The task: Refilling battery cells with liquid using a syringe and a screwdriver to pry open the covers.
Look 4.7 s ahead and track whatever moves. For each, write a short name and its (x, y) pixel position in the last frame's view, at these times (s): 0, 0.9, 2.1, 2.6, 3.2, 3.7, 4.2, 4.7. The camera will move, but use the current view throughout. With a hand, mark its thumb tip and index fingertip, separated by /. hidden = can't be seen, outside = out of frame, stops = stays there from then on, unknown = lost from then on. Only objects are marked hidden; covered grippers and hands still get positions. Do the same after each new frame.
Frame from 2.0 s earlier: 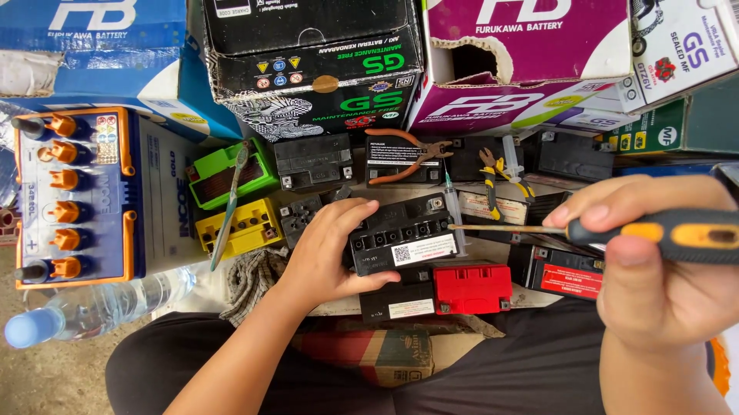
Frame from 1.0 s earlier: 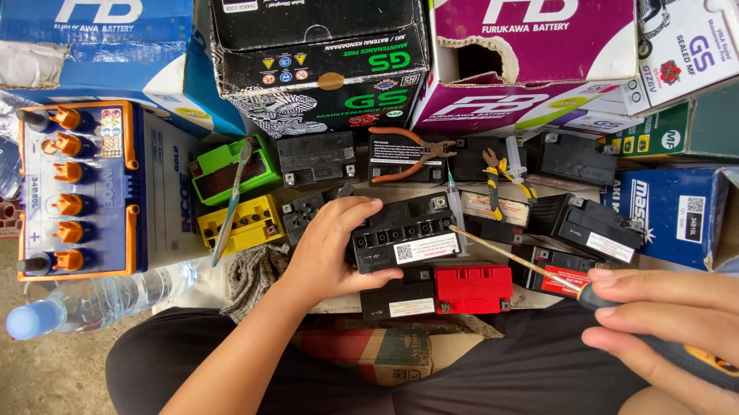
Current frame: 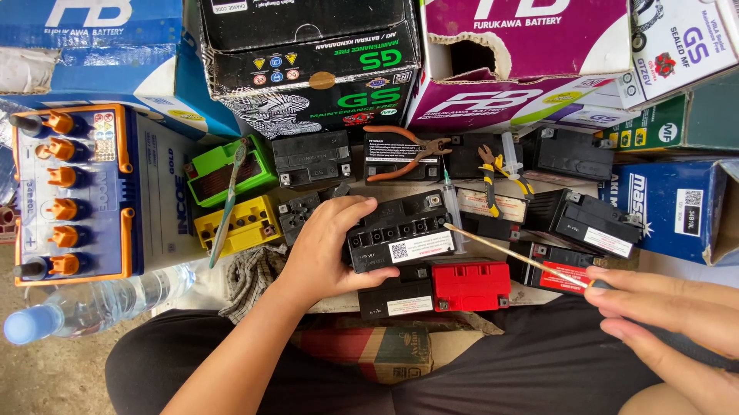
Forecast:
screwdriver with black and orange handle: (596, 287) (580, 296) (581, 291) (593, 251) (583, 216) stops
left hand: (394, 271)/(371, 203) (392, 269)/(370, 202) (393, 272)/(371, 202) (393, 273)/(372, 203) (394, 272)/(373, 202) (396, 271)/(375, 204) (395, 270)/(387, 215) (395, 270)/(388, 218)
right hand: (616, 338)/(597, 295) (590, 351)/(579, 304) (593, 345)/(581, 302) (626, 282)/(606, 252) (627, 235)/(606, 223) stops

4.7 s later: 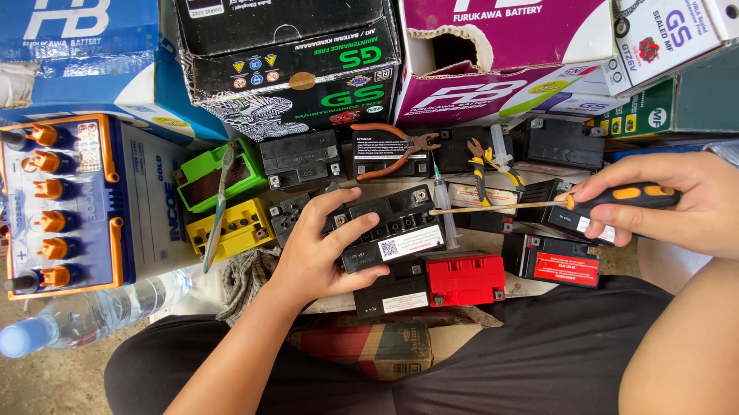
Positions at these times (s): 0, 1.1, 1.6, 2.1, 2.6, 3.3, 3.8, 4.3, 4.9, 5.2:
screwdriver with black and orange handle: (566, 202) (537, 195) (493, 204) (461, 188) (479, 162) (471, 157) (500, 142) (482, 159) (480, 178) (469, 191)
left hand: (386, 268)/(374, 217) (410, 274)/(409, 216) (368, 230)/(358, 232) (287, 218)/(272, 217) (263, 233)/(267, 222) (269, 235)/(268, 224) (268, 237)/(270, 225) (268, 238)/(270, 224) (254, 239)/(263, 220) (264, 230)/(269, 216)
right hand: (608, 218)/(589, 206) (577, 205)/(555, 192) (529, 213)/(511, 200) (491, 206)/(480, 189) (501, 186)/(493, 162) (487, 182)/(476, 150) (514, 165)/(507, 133) (489, 181)/(482, 154) (482, 200)/(477, 175) (466, 218)/(475, 187)

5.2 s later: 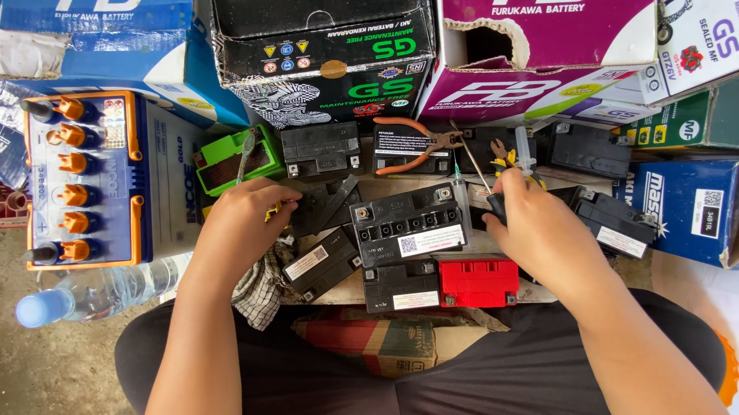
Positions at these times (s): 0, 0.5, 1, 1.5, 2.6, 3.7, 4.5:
screwdriver with black and orange handle: (491, 194) (480, 189) stops
clear plastic syringe with green needle hub: (462, 204) (462, 204) (462, 204) (462, 204) (467, 213) (499, 259) outside
left hand: (289, 211)/(296, 198) (297, 206)/(299, 200) (292, 201)/(297, 197) (305, 203)/(309, 197) (296, 211)/(307, 200) (350, 367)/(358, 348) outside
right hand: (493, 221)/(507, 191) (491, 230)/(493, 204) (475, 219)/(472, 193) (476, 235)/(466, 192) (474, 241)/(470, 227) (492, 299)/(486, 273) outside

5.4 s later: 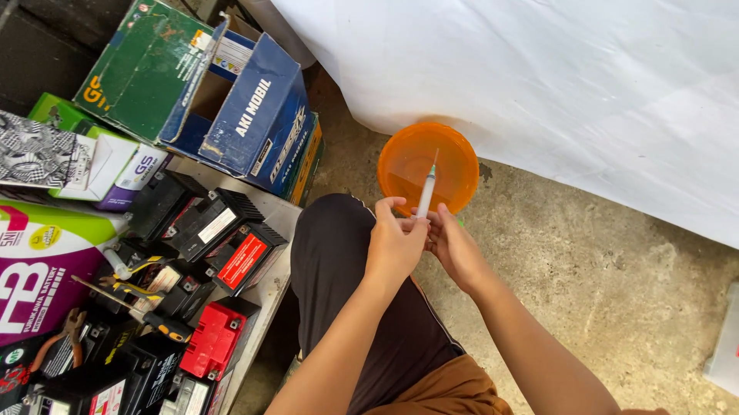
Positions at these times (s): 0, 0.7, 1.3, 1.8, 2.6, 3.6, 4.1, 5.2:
clear plastic syringe with green needle hub: (426, 196) (421, 196) (420, 194) (419, 191) (420, 190) (418, 186) stops
left hand: (423, 222)/(403, 205) (420, 212)/(410, 205) (415, 208)/(405, 204) stops
right hand: (440, 202)/(409, 208) (419, 193)/(413, 205) (420, 193)/(409, 201) (421, 189)/(409, 195) (424, 184)/(413, 190) (423, 177)/(413, 184) (425, 173)/(414, 181) (428, 167)/(418, 173)

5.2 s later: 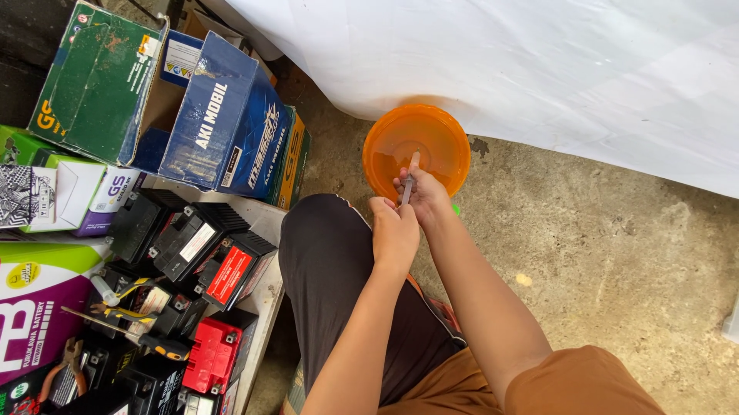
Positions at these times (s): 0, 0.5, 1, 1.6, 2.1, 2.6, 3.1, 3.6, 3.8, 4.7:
clear plastic syringe with green needle hub: (410, 180) (410, 179) (410, 180) (411, 180) (410, 180) (415, 178) (402, 203) (280, 332) (229, 384) outside
left hand: (402, 213)/(395, 208) (403, 214)/(396, 209) (403, 214)/(395, 209) (403, 214)/(396, 210) (405, 214)/(397, 209) (410, 218)/(401, 210) (399, 266)/(379, 244) (234, 323)/(250, 291) (193, 367)/(212, 340) outside
right hand: (417, 161)/(407, 169) (416, 159)/(406, 167) (417, 160)/(407, 167) (417, 160)/(406, 167) (417, 159)/(406, 166) (421, 156)/(407, 165) (407, 180)/(388, 195) (278, 308)/(268, 330) (208, 363)/(226, 406) outside

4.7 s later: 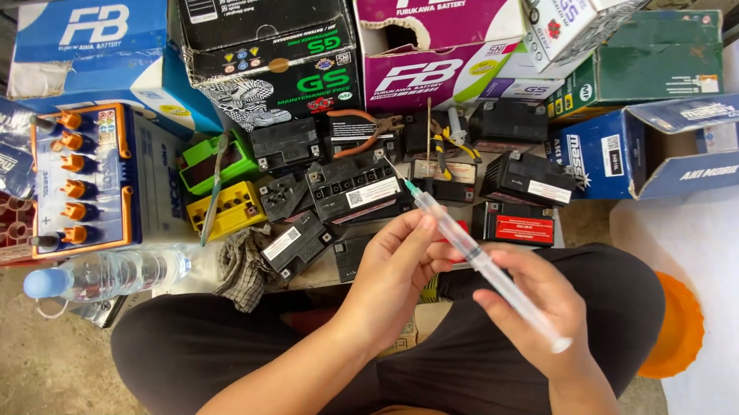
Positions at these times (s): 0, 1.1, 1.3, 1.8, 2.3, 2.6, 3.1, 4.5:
clear plastic syringe with green needle hub: (471, 250) (465, 46) (462, 53) (457, 59) (451, 64) (451, 70) (444, 77) (443, 94)
left hand: (427, 223)/(447, 221) (356, 215)/(321, 142) (357, 205)/(331, 137) stops
right hand: (477, 304)/(495, 260) (480, 49)/outside (465, 60)/outside (449, 84)/outside (440, 95)/outside (443, 104)/outside (436, 112)/outside (430, 131)/(516, 14)

